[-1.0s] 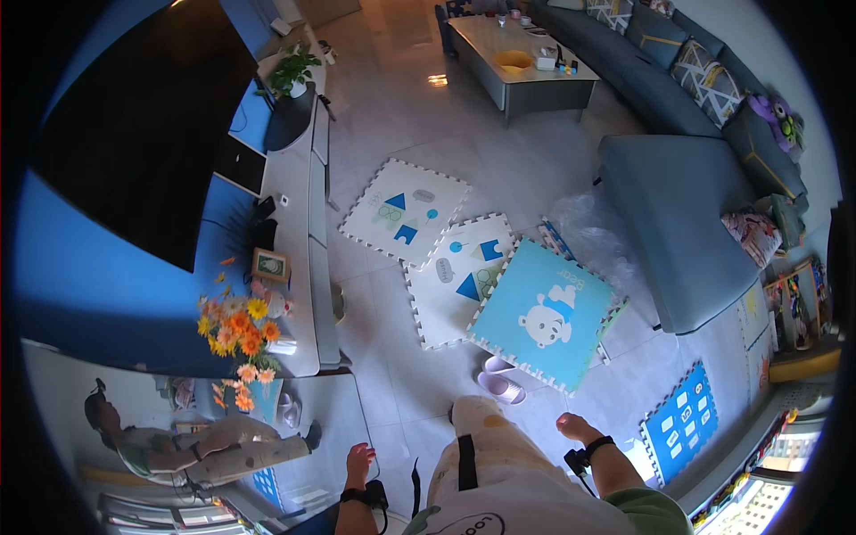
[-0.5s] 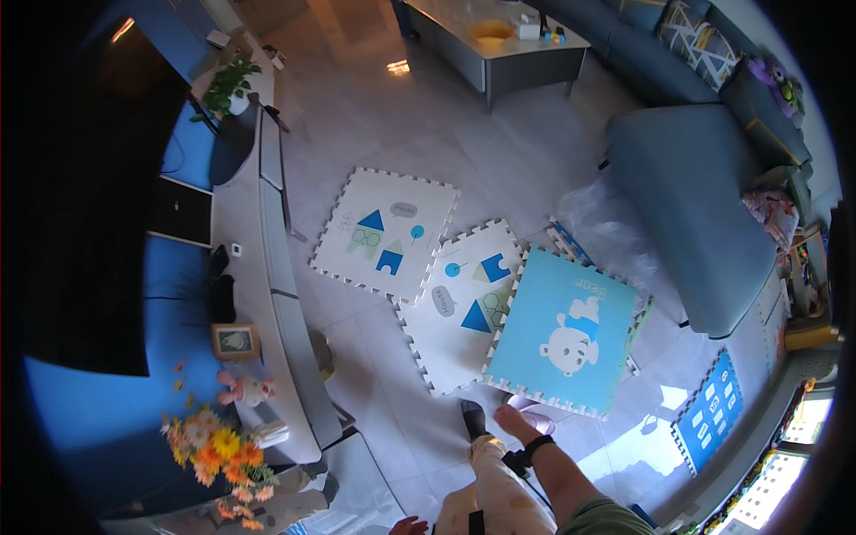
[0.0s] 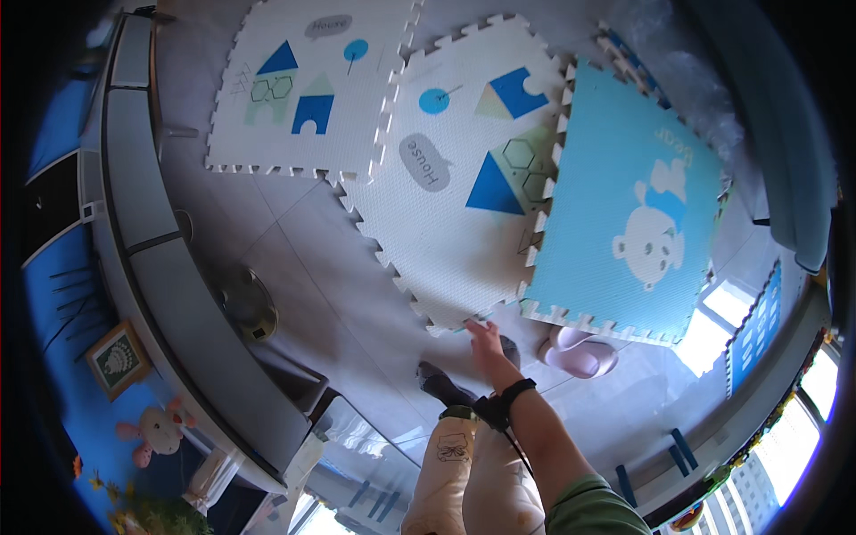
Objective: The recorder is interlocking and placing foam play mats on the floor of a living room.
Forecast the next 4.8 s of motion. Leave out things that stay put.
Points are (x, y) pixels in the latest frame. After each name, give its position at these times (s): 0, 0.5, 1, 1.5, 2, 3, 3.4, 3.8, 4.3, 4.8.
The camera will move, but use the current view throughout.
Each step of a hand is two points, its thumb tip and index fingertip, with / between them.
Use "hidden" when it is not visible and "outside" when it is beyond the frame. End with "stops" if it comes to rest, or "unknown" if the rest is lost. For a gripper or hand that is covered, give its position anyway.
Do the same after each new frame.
white foam mat with house print: (457, 181) (468, 172) (491, 393) outside hidden hidden (814, 368) (811, 253) hidden hidden
left hand: outside outside outside/(338, 517) unknown
right hand: (469, 320)/(481, 320) (499, 319)/(490, 319) (617, 511)/(599, 481) outside outside outside (619, 530)/(640, 520) (695, 497)/(712, 478) (803, 412)/(812, 384) unknown

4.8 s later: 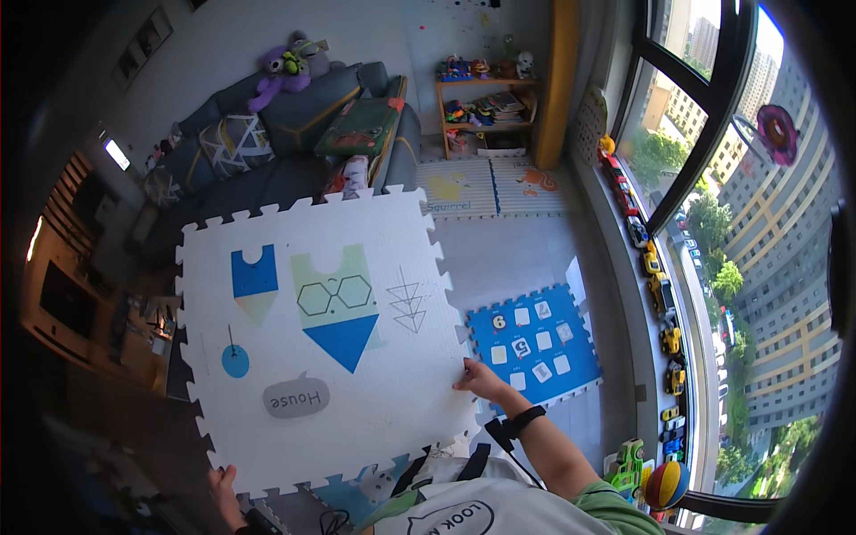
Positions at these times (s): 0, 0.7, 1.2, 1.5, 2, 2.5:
white foam mat with house print: (317, 341) (351, 245) (343, 249) (354, 244) (391, 221) (388, 201)
left hand: (229, 468)/(225, 461) (253, 358)/(249, 352) (237, 356)/(233, 349) (232, 338)/(227, 332) (243, 310)/(241, 323) (267, 301)/(261, 292)
right hand: (455, 386)/(454, 369) (475, 300)/(478, 283) (462, 300)/(463, 282) (469, 307)/(474, 288) (491, 303)/(493, 285) (497, 264)/(498, 249)

